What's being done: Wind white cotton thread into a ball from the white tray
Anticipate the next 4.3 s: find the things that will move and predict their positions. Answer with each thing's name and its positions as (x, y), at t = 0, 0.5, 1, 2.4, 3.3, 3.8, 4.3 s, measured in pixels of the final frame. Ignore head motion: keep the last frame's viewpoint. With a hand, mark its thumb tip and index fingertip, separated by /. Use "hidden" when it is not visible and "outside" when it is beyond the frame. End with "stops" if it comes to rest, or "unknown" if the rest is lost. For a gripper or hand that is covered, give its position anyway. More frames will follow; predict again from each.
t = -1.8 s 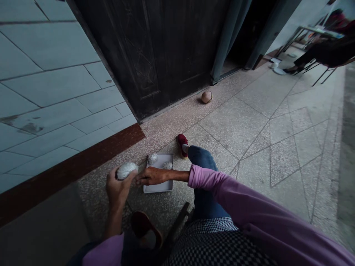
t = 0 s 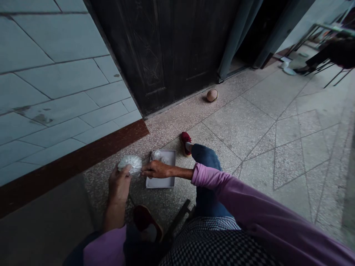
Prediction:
large ball of white cotton thread: (130, 164) (136, 165) (144, 172) (44, 175) (32, 193) (124, 155) (127, 157)
left hand: (131, 164)/(127, 163) (141, 165)/(135, 163) (145, 165)/(142, 165) (23, 183)/(47, 167) (19, 204)/(22, 189) (121, 155)/(121, 156) (132, 158)/(122, 155)
right hand: (143, 175)/(148, 176) (138, 173)/(145, 173) (139, 163)/(149, 161) (149, 168)/(150, 170) (163, 155)/(159, 156) (136, 167)/(141, 171) (140, 182)/(143, 186)

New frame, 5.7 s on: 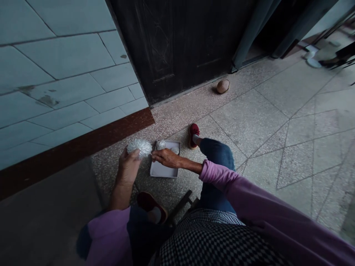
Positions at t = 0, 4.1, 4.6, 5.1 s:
large ball of white cotton thread: (140, 149) (134, 159) (144, 164) (154, 174)
left hand: (141, 148)/(135, 145) (139, 157)/(131, 158) (151, 165)/(146, 159) (157, 173)/(157, 163)
right hand: (151, 158)/(155, 163) (136, 165)/(146, 171) (148, 169)/(152, 173) (148, 162)/(155, 163)

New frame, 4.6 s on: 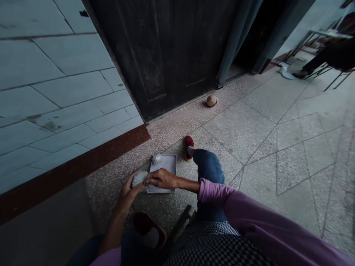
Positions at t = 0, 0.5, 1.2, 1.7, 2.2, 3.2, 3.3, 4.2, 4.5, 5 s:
large ball of white cotton thread: (140, 180) (150, 188) (145, 183) (143, 181) (141, 180) (154, 190) (152, 192) (140, 182) (141, 182) hidden
left hand: (146, 180)/(142, 175) (153, 187)/(153, 177) (147, 179)/(145, 178) unknown
right hand: (144, 184)/(148, 188) (144, 177)/(151, 178) (142, 168)/(154, 172) (144, 173)/(154, 178) (150, 190)/(153, 196) (149, 181)/(155, 182) (144, 178)/(154, 178) (151, 185)/(154, 188) (153, 186)/(156, 191) (150, 187)/(156, 195)

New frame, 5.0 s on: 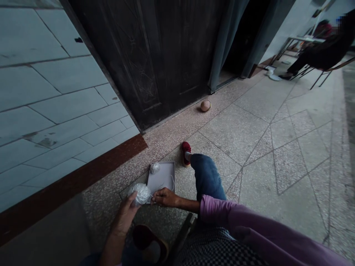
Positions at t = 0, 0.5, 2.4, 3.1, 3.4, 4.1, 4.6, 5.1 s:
large ball of white cotton thread: hidden hidden (142, 184) (131, 185) (134, 186) (142, 189) (146, 191) (148, 193)
right hand: (148, 197)/(154, 205) (146, 196)/(148, 205) (142, 174)/(147, 174) (144, 185)/(149, 186) (147, 191)/(152, 194) (147, 185)/(152, 187) (149, 187)/(153, 186) (148, 188)/(153, 189)

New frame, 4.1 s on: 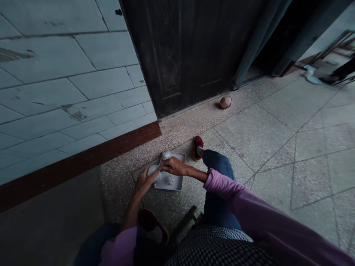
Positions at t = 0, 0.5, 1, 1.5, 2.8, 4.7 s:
large ball of white cotton thread: (155, 173) (159, 176) (160, 178) (158, 176) (145, 156) (149, 164)
right hand: (160, 170)/(164, 173) (161, 173)/(166, 173) (161, 173)/(166, 175) (160, 169)/(166, 170) (154, 174)/(156, 177) (151, 156)/(155, 161)

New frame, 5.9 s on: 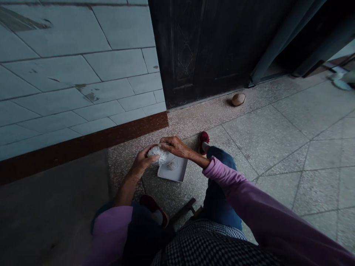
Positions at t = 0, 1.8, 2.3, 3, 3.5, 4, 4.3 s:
large ball of white cotton thread: (158, 154) (151, 155) (157, 150) (147, 146) (166, 154) (154, 148) (148, 145)
left hand: (161, 155)/(160, 147) (156, 155)/(148, 150) (152, 148)/(153, 143) (151, 146)/(144, 142) (164, 154)/(163, 149) (155, 153)/(153, 146) (152, 148)/(146, 141)
right hand: (156, 145)/(163, 150) (158, 167)/(161, 171) (154, 139)/(163, 143) (154, 160)/(160, 163) (155, 138)/(168, 143) (153, 145)/(165, 149) (155, 159)/(165, 162)

